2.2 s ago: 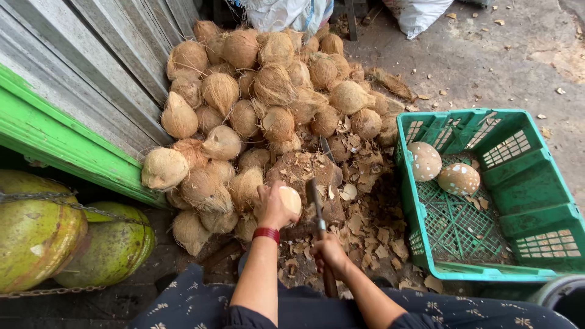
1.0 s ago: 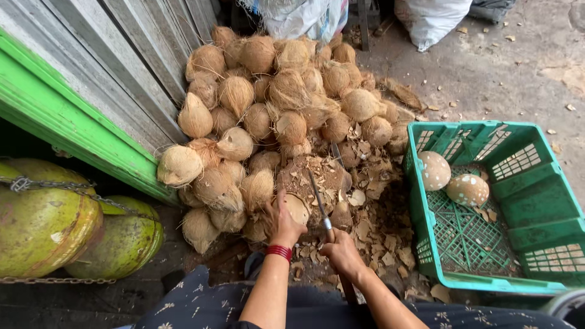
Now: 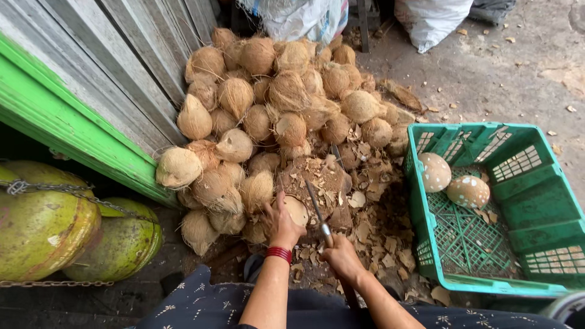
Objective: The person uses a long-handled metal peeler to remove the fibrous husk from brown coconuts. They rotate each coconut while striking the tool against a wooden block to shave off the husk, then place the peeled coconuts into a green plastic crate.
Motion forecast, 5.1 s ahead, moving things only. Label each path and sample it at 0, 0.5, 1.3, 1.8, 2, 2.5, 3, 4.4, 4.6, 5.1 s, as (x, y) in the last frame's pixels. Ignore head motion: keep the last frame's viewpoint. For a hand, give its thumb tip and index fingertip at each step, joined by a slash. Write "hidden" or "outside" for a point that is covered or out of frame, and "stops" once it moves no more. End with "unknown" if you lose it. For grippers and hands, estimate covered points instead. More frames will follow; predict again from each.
left hand: (307, 233)/(280, 192) (301, 237)/(281, 197) (302, 231)/(286, 188) (303, 231)/(277, 193) (300, 232)/(280, 195) (298, 226)/(283, 190) (303, 236)/(296, 201) (309, 229)/(286, 197) (307, 229)/(283, 196) (306, 228)/(287, 193)
right hand: (324, 257)/(329, 253) (322, 262)/(324, 257) (323, 242)/(325, 235) (326, 260)/(329, 256) (320, 247)/(326, 243) (321, 250)/(326, 247) (321, 260)/(326, 256) (319, 257)/(324, 253) (324, 264)/(326, 259) (319, 258)/(324, 254)

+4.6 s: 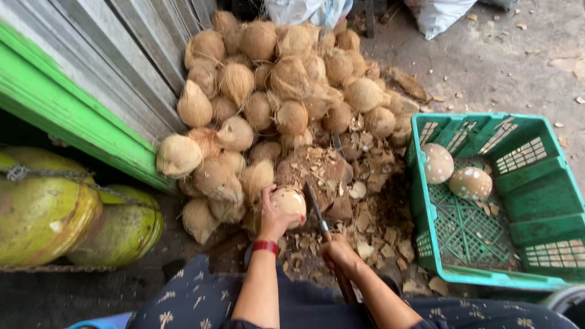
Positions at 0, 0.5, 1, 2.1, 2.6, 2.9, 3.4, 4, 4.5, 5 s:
long-handled metal peeler blade: (325, 230) (325, 231) (342, 226) (325, 227) (331, 234) (328, 229) (342, 231) (333, 230) (330, 227) (331, 226)
left hand: (305, 223)/(280, 190) (303, 222)/(284, 187) (305, 228)/(296, 187) (309, 228)/(290, 195) (309, 225)/(290, 194) (310, 223)/(288, 192) (298, 230)/(290, 190) (301, 225)/(289, 185) (298, 229)/(290, 185) (303, 226)/(295, 187)
right hand: (321, 257)/(324, 252) (317, 252)/(321, 247) (328, 248)/(334, 245) (316, 249)/(321, 244) (324, 253)/(330, 248) (325, 249)/(326, 241) (330, 250)/(332, 245) (327, 249)/(331, 246) (325, 250)/(323, 246) (317, 250)/(322, 246)

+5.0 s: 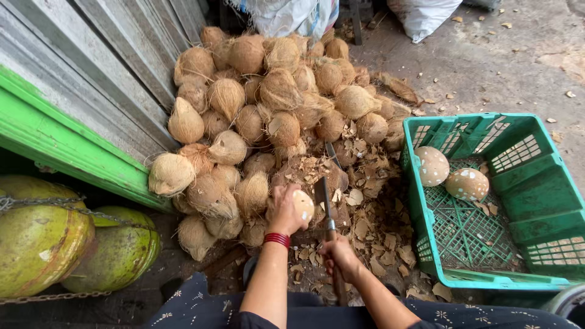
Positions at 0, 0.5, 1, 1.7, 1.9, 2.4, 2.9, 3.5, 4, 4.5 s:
partly shelled tan coconut: (296, 207) (289, 204) (287, 206) (277, 209) (288, 217) (297, 213) (298, 211) (285, 213) (294, 214) (281, 213)
left hand: (304, 230)/(295, 190) (302, 223)/(286, 185) (300, 228)/(284, 185) (286, 204)/(259, 199) (305, 214)/(270, 203) (313, 225)/(298, 189) (314, 234)/(300, 194) (304, 229)/(282, 194) (308, 233)/(294, 195) (302, 226)/(280, 197)
right hand: (319, 253)/(323, 249) (313, 244)/(318, 241) (321, 236)/(324, 238) (316, 244)/(322, 241) (325, 254)/(327, 248) (324, 248)/(326, 243) (325, 254)/(332, 249) (321, 254)/(323, 247) (329, 246)/(333, 244) (319, 251)/(321, 247)

